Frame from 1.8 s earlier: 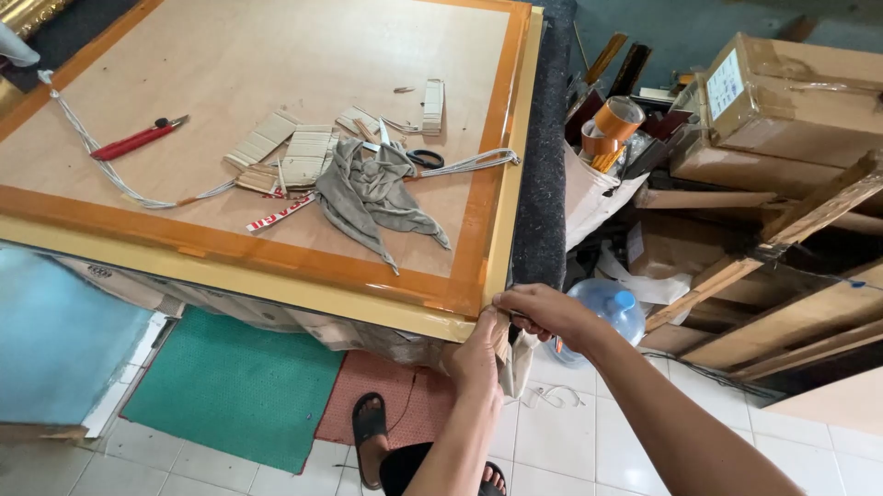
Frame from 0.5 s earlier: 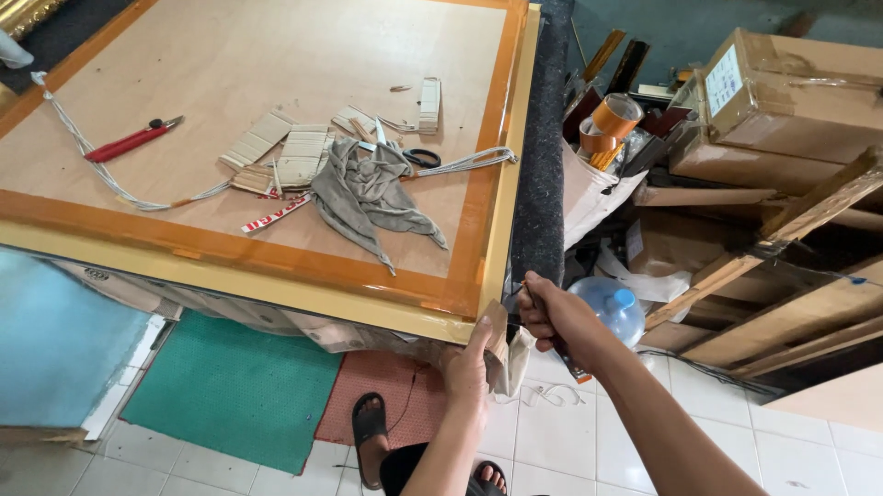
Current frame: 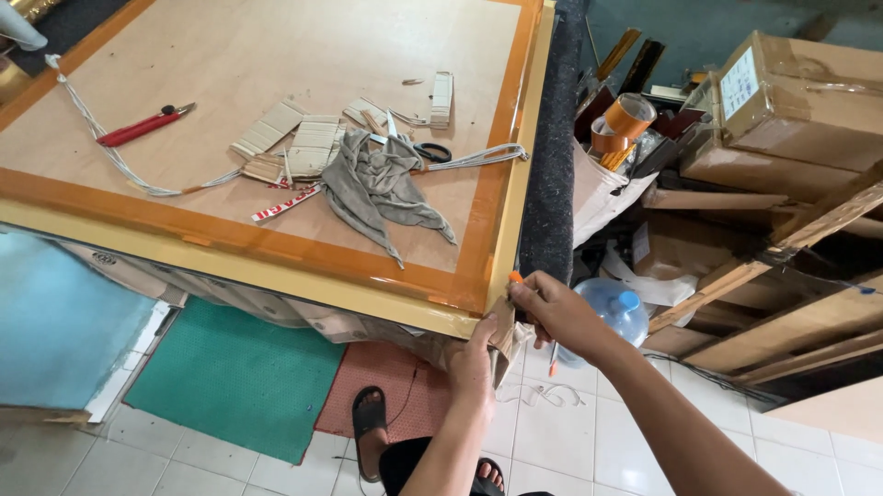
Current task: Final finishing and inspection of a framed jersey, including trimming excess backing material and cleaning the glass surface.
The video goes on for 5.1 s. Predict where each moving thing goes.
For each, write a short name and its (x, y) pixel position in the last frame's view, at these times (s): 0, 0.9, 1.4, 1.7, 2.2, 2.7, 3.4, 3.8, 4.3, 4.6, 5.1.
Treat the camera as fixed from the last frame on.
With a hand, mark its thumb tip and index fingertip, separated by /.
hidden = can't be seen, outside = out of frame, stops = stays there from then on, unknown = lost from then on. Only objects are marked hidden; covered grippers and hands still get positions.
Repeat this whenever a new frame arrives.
silver stapler with orange tips: (530, 311) (525, 324) (523, 330) (523, 330) (562, 365) (523, 334) (511, 319) (518, 331) (527, 344) (556, 349) (519, 339)
left hand: (498, 318)/(501, 327) (492, 307)/(499, 319) (495, 297)/(498, 324) (503, 290)/(501, 318) (479, 327)/(477, 331) (468, 330)/(476, 343) (472, 319)/(475, 339) (488, 322)/(480, 343) (456, 305)/(474, 333) (447, 349)/(461, 346) (461, 350)/(455, 349)
right hand: (511, 287)/(525, 306) (493, 308)/(517, 317) (486, 305)/(504, 317) (488, 306)/(504, 317) (542, 297)/(517, 308) (517, 307)/(502, 313) (472, 335)/(510, 336) (473, 333)/(507, 325) (506, 306)/(507, 301) (534, 336)/(519, 331) (490, 317)/(493, 344)

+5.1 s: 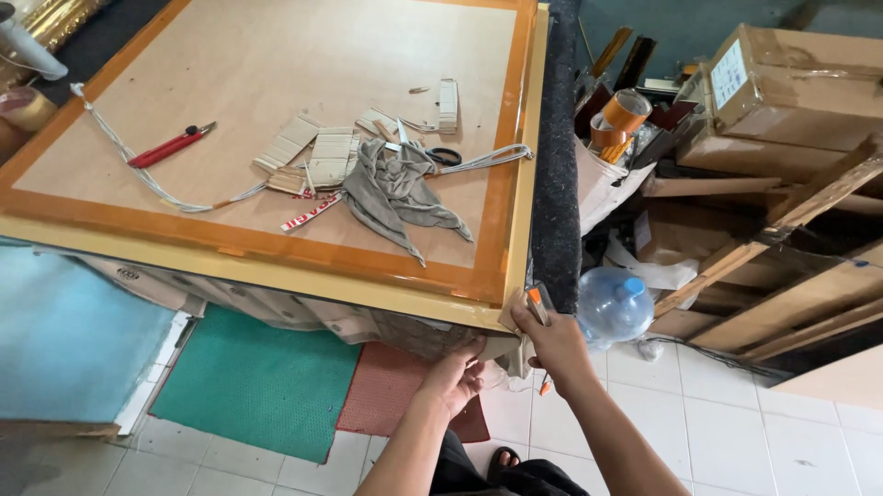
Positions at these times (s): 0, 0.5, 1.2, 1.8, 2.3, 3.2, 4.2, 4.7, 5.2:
silver stapler with orange tips: (542, 325) (528, 322) (536, 343) (521, 332) (524, 332) (524, 338) (513, 337) (518, 339) (542, 354)
left hand: (488, 339)/(481, 339) (475, 333)/(474, 333) (494, 311)/(489, 328) (487, 314)/(485, 321) (486, 308)/(487, 329) (489, 312)/(482, 328) (485, 311)/(478, 323) (497, 324)/(490, 321) (498, 310)/(498, 314)
right hand: (515, 307)/(519, 332) (509, 303)/(514, 314) (530, 299)/(516, 314) (509, 301)/(509, 330) (511, 296)/(507, 322) (523, 338)/(512, 321) (514, 333)/(507, 327) (499, 328)/(502, 325) (509, 331)/(572, 312)

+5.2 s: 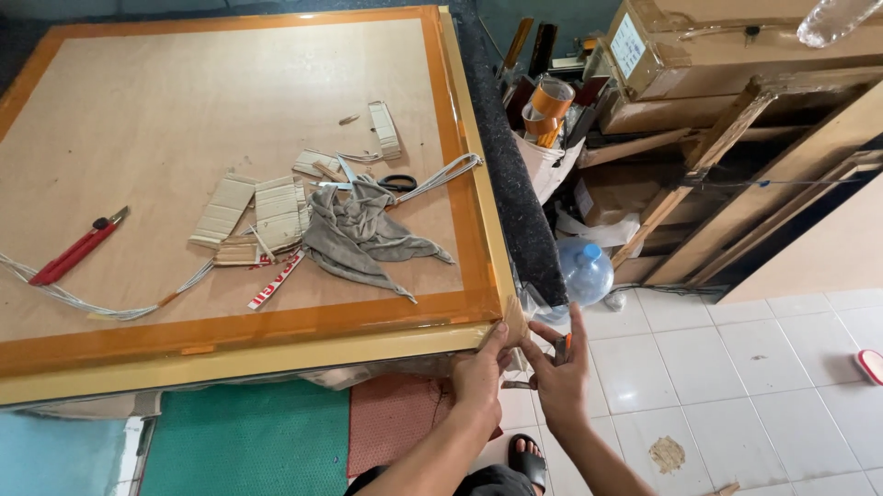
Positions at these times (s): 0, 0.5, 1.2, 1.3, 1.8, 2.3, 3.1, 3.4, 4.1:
silver stapler with orange tips: (559, 354) (534, 346) (537, 350) (538, 351) (576, 371) (554, 355) (544, 352) (554, 357) (549, 358)
right hand: (523, 342)/(572, 305) (512, 328)/(530, 354) (524, 318)/(529, 350) (523, 316)/(528, 350) (575, 322)/(563, 337) (547, 319)/(540, 330) (521, 313)/(525, 339) (511, 323)/(540, 339) (510, 323)/(537, 347)

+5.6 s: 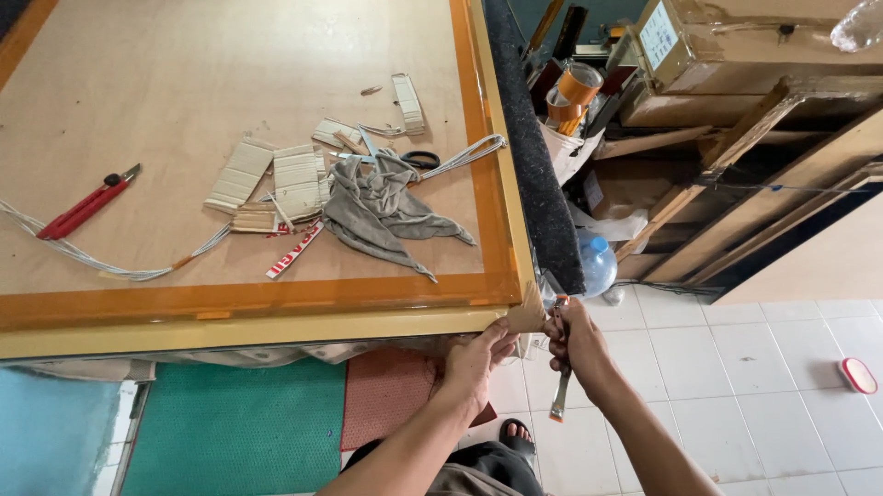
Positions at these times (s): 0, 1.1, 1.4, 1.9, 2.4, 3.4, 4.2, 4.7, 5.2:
silver stapler with orange tips: (561, 357) (513, 326) (521, 328) (521, 327) (518, 326) (570, 288) (544, 297) (523, 320) (523, 328)
brown cardboard corner protector: (527, 314) (521, 334) (532, 335) hidden hidden (534, 322) (527, 320) (527, 318) (529, 310)
left hand: (506, 323)/(506, 321) (498, 325)/(506, 325) (501, 325)/(509, 324) (506, 323)/(510, 323) (506, 321)/(506, 324) (492, 336)/(507, 333) (521, 311)/(511, 323) (510, 317)/(485, 324) (512, 308)/(506, 321)
right hand: (565, 310)/(562, 327) (514, 311)/(504, 310) (522, 308)/(514, 304) (520, 307)/(511, 304) (515, 308)/(506, 303) (565, 260)/(554, 257) (549, 308)/(533, 283) (536, 329)/(524, 308) (543, 332)/(519, 306)

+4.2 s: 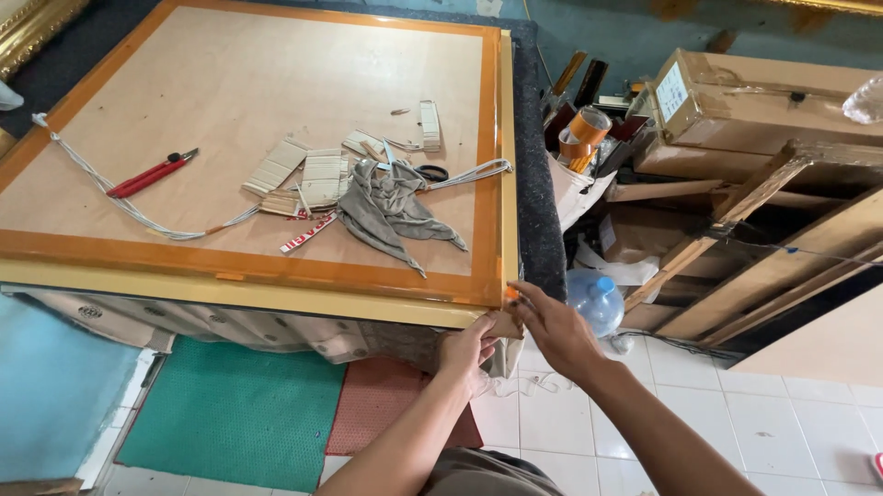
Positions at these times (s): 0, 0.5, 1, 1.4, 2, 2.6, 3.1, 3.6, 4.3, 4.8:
silver stapler with orange tips: (517, 299) (496, 317) (497, 328) (497, 329) (560, 317) (565, 355) (558, 360) (547, 349) (553, 329) (422, 318)
left hand: (499, 314)/(491, 328) (490, 320)/(468, 326) (492, 311)/(487, 325) (497, 309)/(483, 326) (468, 306)/(485, 315) (505, 311)/(487, 326) (508, 313)/(505, 316) (496, 315)/(481, 319) (488, 315)/(484, 327) (385, 284)/(408, 283)
right hand: (519, 308)/(510, 286) (505, 327)/(498, 306) (516, 335)/(496, 308) (515, 331)/(493, 309) (564, 294)/(552, 300) (560, 301)/(557, 324) (538, 312)/(538, 324) (518, 309)/(536, 328) (522, 288)/(541, 302) (417, 295)/(400, 264)

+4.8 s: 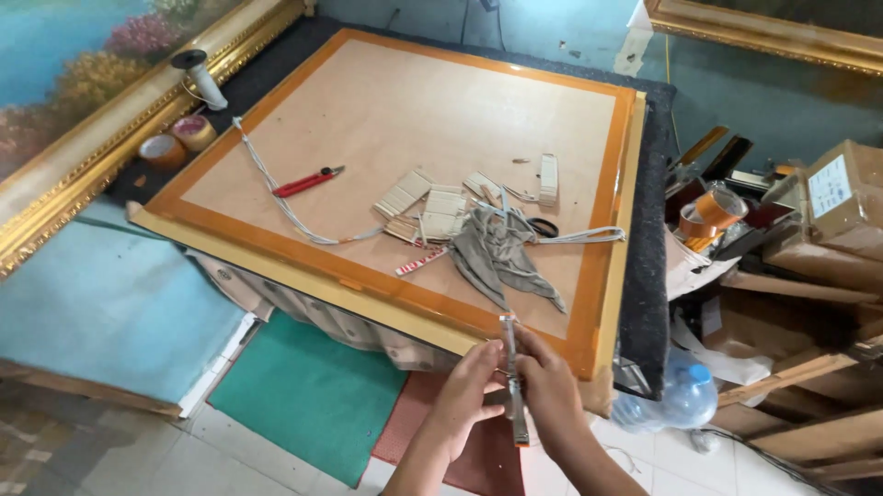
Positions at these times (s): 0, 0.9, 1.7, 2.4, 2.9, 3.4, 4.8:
silver stapler with orange tips: (513, 379) (292, 306) (256, 235) (233, 192) stops
gray cloth rag: (497, 256) (502, 203) (248, 164) (99, 230) (123, 271) (137, 246) (169, 268)
left hand: (493, 345)/(509, 345) (269, 269)/(290, 262) (204, 185)/(218, 171) (53, 168)/(65, 178) (116, 202)/(126, 202) (108, 199)/(129, 200) (97, 234)/(115, 233)
right hand: (520, 363)/(506, 326) (489, 209)/(493, 218) (211, 99)/(238, 106) (68, 174)/(64, 187) (100, 230)/(109, 234) (118, 210)/(116, 214) (167, 245)/(155, 239)

